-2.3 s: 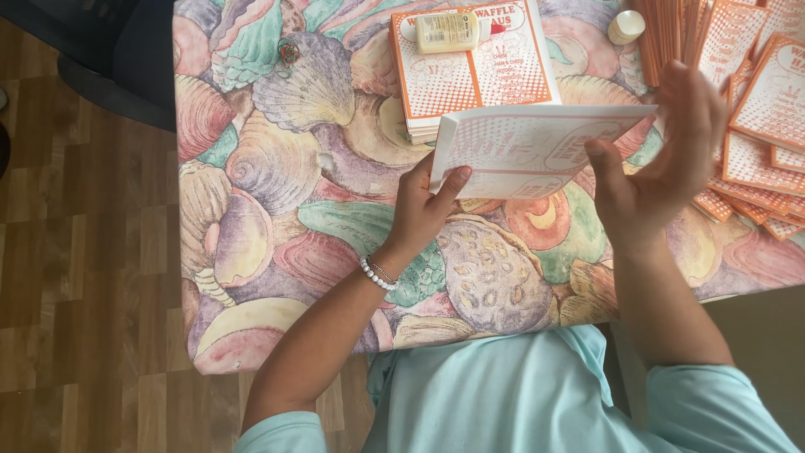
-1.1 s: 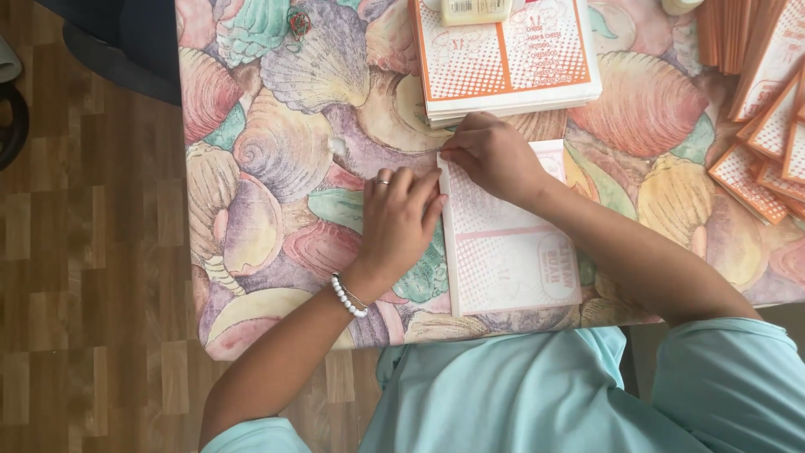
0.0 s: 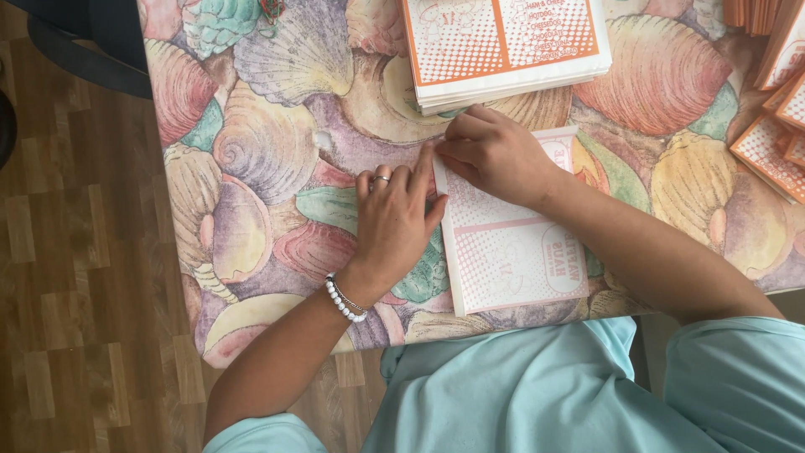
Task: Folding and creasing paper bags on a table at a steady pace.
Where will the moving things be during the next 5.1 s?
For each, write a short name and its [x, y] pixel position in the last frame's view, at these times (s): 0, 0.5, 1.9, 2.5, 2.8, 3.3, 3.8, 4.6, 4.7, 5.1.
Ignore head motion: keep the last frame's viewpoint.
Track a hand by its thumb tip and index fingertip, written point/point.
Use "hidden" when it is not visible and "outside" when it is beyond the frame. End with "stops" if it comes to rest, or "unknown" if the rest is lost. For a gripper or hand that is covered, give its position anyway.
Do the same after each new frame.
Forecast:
left hand: [445, 195]/[432, 147] [444, 198]/[434, 160] [442, 198]/[434, 158] [446, 194]/[431, 135] [446, 195]/[467, 141] [446, 200]/[470, 149] [449, 196]/[476, 146] [454, 184]/[488, 145] stops
right hand: [444, 157]/[443, 153] [457, 167]/[462, 166] [461, 153]/[465, 165] [458, 154]/[453, 164] [500, 152]/[483, 162] [565, 136]/[550, 140] [553, 153]/[532, 148] [559, 152]/[521, 147] [559, 153]/[520, 146] [557, 148]/[545, 147]

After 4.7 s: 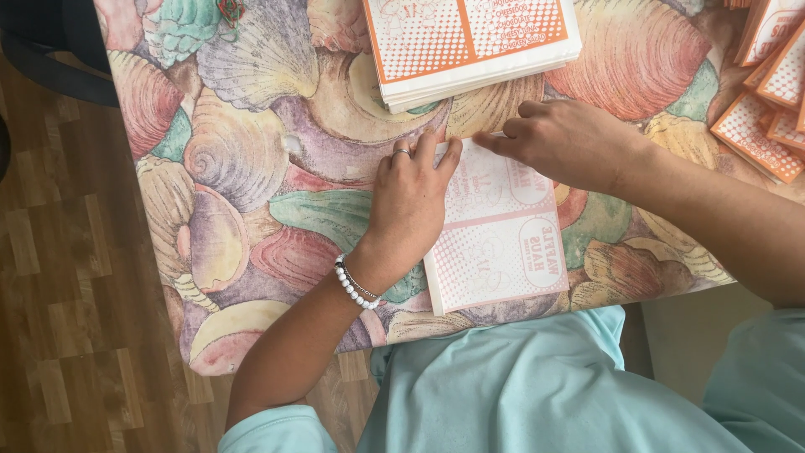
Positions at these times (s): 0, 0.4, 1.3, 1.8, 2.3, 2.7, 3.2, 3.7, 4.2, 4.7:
orange and white printed paper bag: [494, 220] [491, 220] [489, 220] [489, 220] [496, 194] [542, 124] [516, 142] [499, 168] [491, 147] [522, 89]
left hand: [425, 181]/[456, 141] [425, 182]/[454, 141] [414, 172]/[431, 150] [437, 174]/[442, 150] [452, 146]/[447, 135] [454, 142]/[448, 110] [434, 139]/[434, 129] [433, 121]/[423, 109] [506, 135]/[504, 75] [460, 109]/[443, 66]
right hand: [530, 145]/[490, 139] [529, 139]/[517, 138] [540, 142]/[530, 144] [516, 147]/[511, 147] [551, 147]/[569, 70] [547, 127]/[566, 108] [561, 142]/[569, 124] [584, 179]/[575, 118] [464, 124]/outside [513, 85]/outside

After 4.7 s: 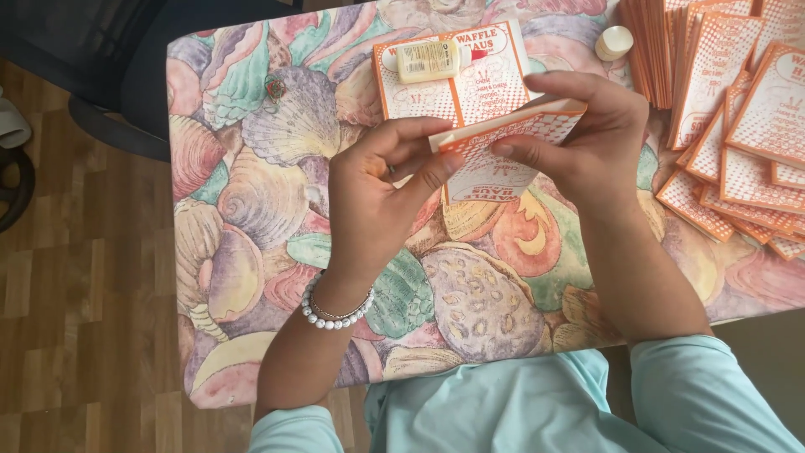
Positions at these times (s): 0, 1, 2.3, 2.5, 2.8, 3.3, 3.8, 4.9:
orange and white printed paper bag: [501, 151] [474, 166] [454, 177] [455, 174] [457, 168] [488, 193] [477, 143] [496, 217]
left hand: [459, 160]/[447, 133] [441, 152]/[438, 126] [388, 156]/[383, 145] [392, 153]/[388, 140] [400, 149]/[399, 139] [430, 161]/[427, 154] [432, 132]/[432, 127] [456, 243]/[465, 220]
right hand: [496, 150]/[529, 85] [484, 162]/[516, 142] [500, 179]/[506, 147] [511, 170]/[514, 143] [516, 156]/[525, 150] [557, 136]/[570, 125] [441, 180]/[473, 156] [487, 259]/[486, 257]

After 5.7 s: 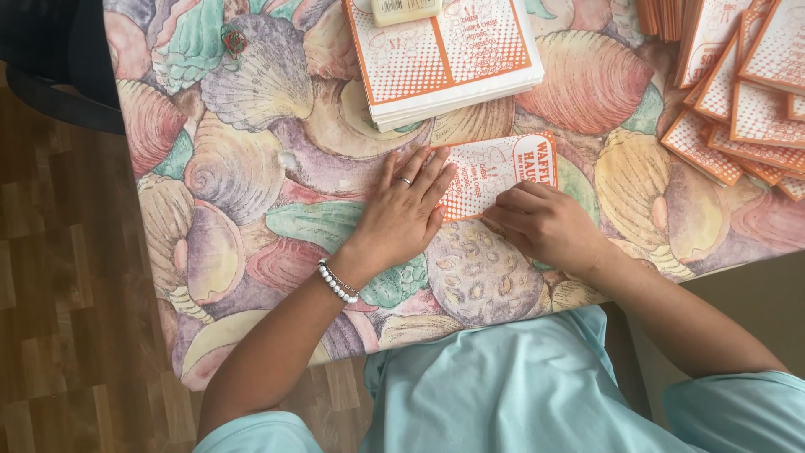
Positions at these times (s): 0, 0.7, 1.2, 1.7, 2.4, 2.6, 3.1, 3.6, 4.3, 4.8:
left hand: [442, 209]/[457, 165] [442, 213]/[465, 167] [442, 213]/[471, 171] [448, 214]/[468, 172] [458, 210]/[474, 169] [469, 208]/[476, 168] [469, 210]/[480, 163] stops
right hand: [495, 216]/[489, 217] [508, 216]/[501, 215] [521, 218]/[517, 214] [502, 218]/[497, 214] [524, 218]/[530, 215] [540, 219]/[541, 216] [505, 207]/[500, 203] [536, 207]/[533, 210] [529, 207]/[527, 199] [492, 154]/[480, 146]

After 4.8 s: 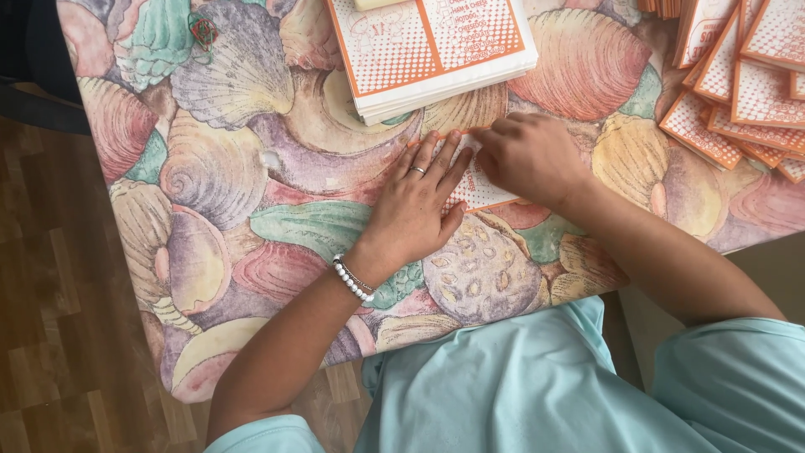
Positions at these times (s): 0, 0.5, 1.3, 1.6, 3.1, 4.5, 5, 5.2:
orange and white printed paper bag: [479, 174] [483, 166] [483, 166] [479, 166] [578, 84] outside stops
orange and white printed paper bag: [433, 38] [433, 38] [433, 38] [433, 38] [433, 38] outside stops
left hand: [464, 205]/[470, 152] [463, 206]/[469, 151] [446, 204]/[449, 154] [446, 206]/[450, 155] [530, 127]/[507, 95] [376, 65]/[342, 47] [368, 72]/[360, 75] [371, 61]/[347, 39]
right hand: [487, 146]/[474, 137] [544, 174]/[528, 170] [517, 208]/[507, 199] [476, 164]/[453, 137] [613, 110]/[691, 27] [406, 55]/[408, 48] [409, 76]/[393, 66] [406, 56]/[400, 51]

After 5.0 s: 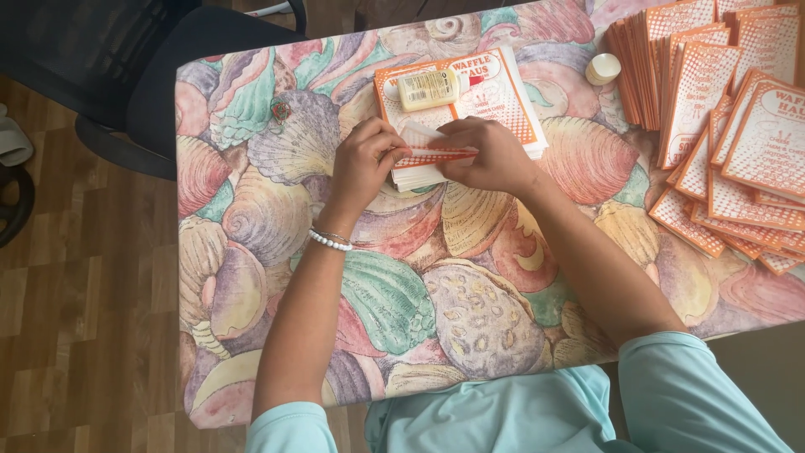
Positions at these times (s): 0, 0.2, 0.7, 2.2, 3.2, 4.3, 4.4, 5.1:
orange and white printed paper bag: [458, 107] [459, 106] [454, 108] [435, 119] [439, 11] [461, 187] [460, 184] [454, 174]
left hand: [412, 150]/[405, 151] [416, 143]/[400, 126] [411, 178]/[406, 175] [397, 149]/[402, 133] [383, 11]/[364, 39] [386, 180]/[392, 172] [384, 182]/[392, 175] [376, 185]/[389, 184]
right hand: [444, 155]/[432, 147] [443, 141]/[438, 137] [449, 126]/[449, 120] [428, 123]/[430, 79] [432, 101]/[428, 68] [498, 178]/[515, 152] [503, 175]/[519, 151] [502, 177]/[528, 125]

